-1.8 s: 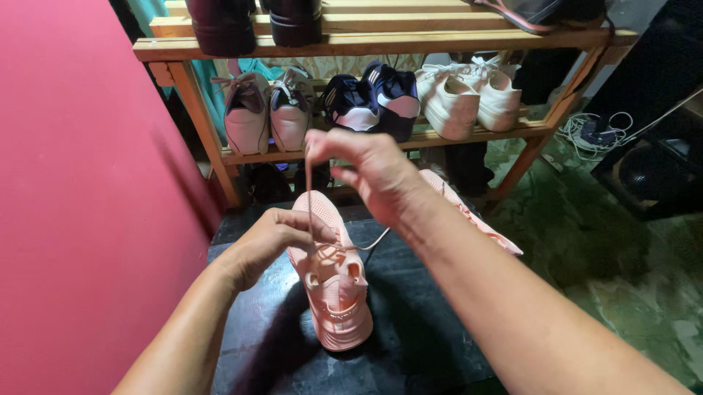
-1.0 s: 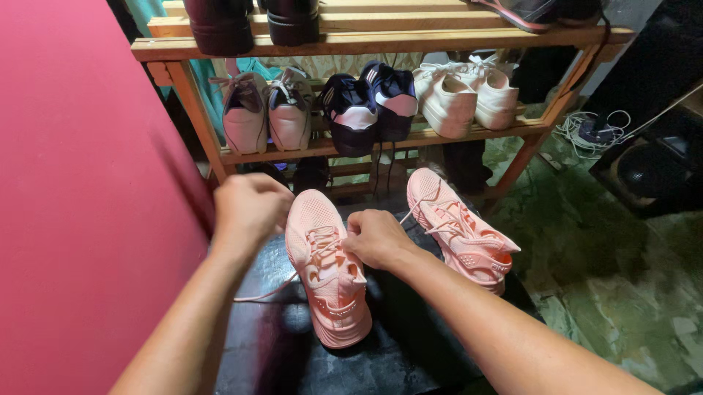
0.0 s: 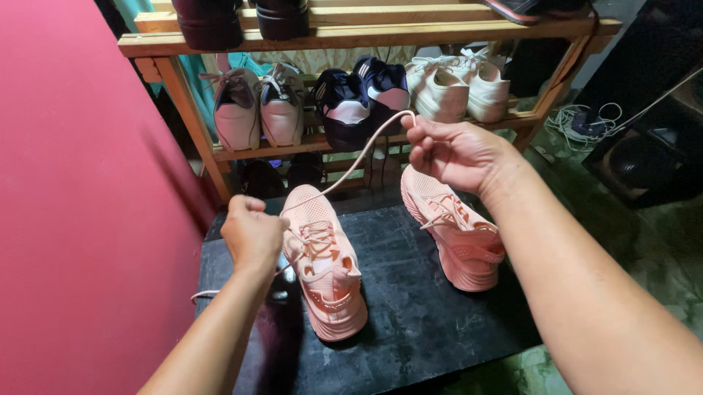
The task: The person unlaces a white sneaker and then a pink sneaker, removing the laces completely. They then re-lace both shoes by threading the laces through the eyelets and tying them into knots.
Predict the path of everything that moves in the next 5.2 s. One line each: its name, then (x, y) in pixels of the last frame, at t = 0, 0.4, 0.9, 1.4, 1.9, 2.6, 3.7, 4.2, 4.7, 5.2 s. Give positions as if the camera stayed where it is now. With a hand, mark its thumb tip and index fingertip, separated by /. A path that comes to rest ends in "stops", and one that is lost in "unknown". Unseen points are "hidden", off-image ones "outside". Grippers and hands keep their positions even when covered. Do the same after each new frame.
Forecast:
pink shoelace: (330, 189) (328, 207) (324, 207) (323, 218) (325, 219) (324, 219) (313, 227) (318, 231) (303, 226) (295, 195)
left hand: (281, 215)/(272, 213) (340, 238)/(340, 236) (327, 248)/(323, 248) (336, 250)/(335, 251) (339, 250)/(337, 249) (336, 248)/(333, 247) (237, 180)/(242, 181) (307, 252)/(303, 256) (285, 167)/(301, 181) (301, 166)/(312, 170)
right hand: (423, 123)/(412, 126) (353, 208)/(354, 209) (351, 223)/(353, 221) (340, 236)/(341, 233) (340, 234)/(340, 231) (338, 239)/(339, 237) (307, 188)/(309, 207) (305, 177)/(307, 192) (311, 203)/(307, 202) (287, 214)/(283, 218)

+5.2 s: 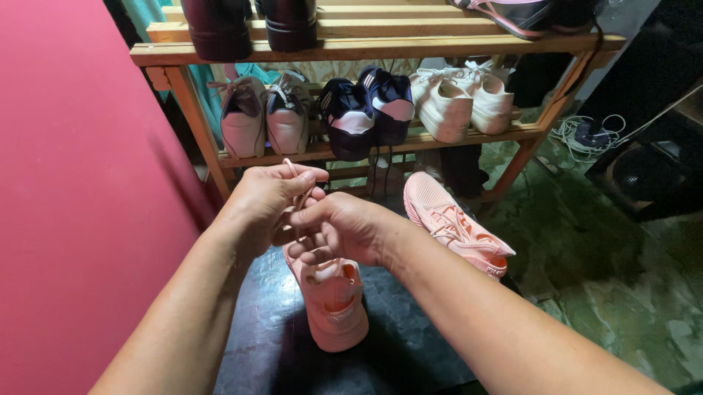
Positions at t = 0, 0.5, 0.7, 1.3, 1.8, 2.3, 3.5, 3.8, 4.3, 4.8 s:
pink shoelace: (301, 200) (319, 217) (315, 217) (311, 228) (325, 249) (331, 254) (334, 254) (326, 250) (326, 245) (315, 225)
left hand: (307, 171)/(318, 174) (313, 166)/(327, 182) (310, 167)/(318, 179) (312, 198)/(321, 210) (236, 260)/(233, 273) (332, 264)/(323, 248) (326, 269)/(319, 255) (318, 263)/(317, 252) (319, 276)/(313, 252) (316, 250)/(310, 245)
right hand: (292, 218)/(288, 222) (323, 134)/(327, 155) (335, 170)/(341, 152) (313, 228)/(311, 223) (411, 225)/(414, 223) (343, 263)/(342, 246) (348, 247)/(354, 242) (347, 270)/(345, 249) (338, 246)/(339, 239) (339, 243)/(340, 232)

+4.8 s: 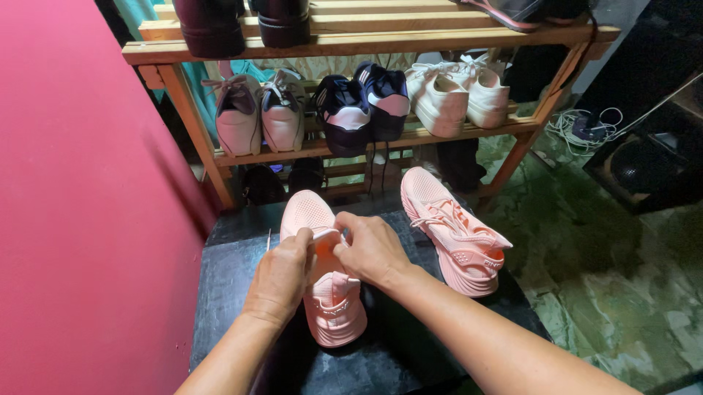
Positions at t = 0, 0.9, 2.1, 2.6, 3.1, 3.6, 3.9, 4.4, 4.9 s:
left hand: (313, 251)/(308, 246) (282, 242)/(275, 256) (308, 221)/(313, 216) (307, 217)/(312, 219) (311, 214)/(313, 216) (311, 209)/(310, 210) (308, 209)/(312, 212) (323, 229)/(315, 226) (324, 231)/(314, 225)
right hand: (337, 244)/(338, 233) (360, 244)/(366, 249) (325, 223)/(316, 217) (323, 224)/(314, 214) (322, 230)/(325, 214) (320, 224)/(327, 225) (322, 225)/(326, 225) (329, 222)/(327, 223) (327, 232)/(327, 224)

